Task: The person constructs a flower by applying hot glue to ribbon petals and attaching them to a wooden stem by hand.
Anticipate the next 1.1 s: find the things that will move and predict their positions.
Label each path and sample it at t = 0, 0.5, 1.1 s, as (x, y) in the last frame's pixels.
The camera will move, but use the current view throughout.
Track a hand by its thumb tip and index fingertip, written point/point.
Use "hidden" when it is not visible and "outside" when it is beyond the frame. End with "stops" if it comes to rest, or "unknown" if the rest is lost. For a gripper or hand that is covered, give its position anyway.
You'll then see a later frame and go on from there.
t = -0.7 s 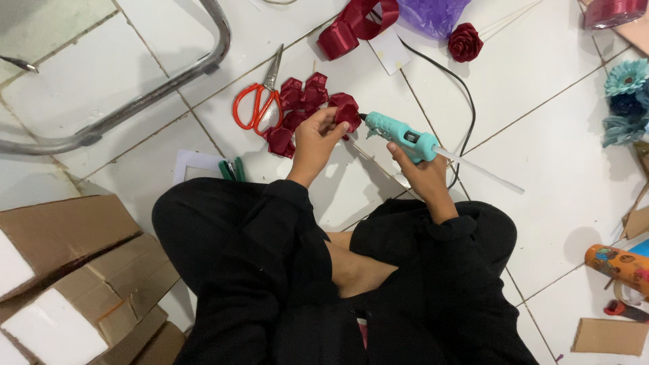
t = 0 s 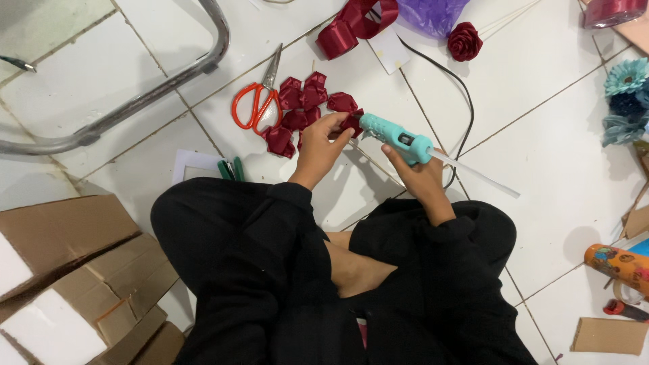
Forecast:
dark red ribbon flower on a wooden stem: (352, 123) (350, 119) (344, 112)
right hand: (377, 145)/(395, 156) (386, 143)/(400, 154) (392, 144)/(401, 156)

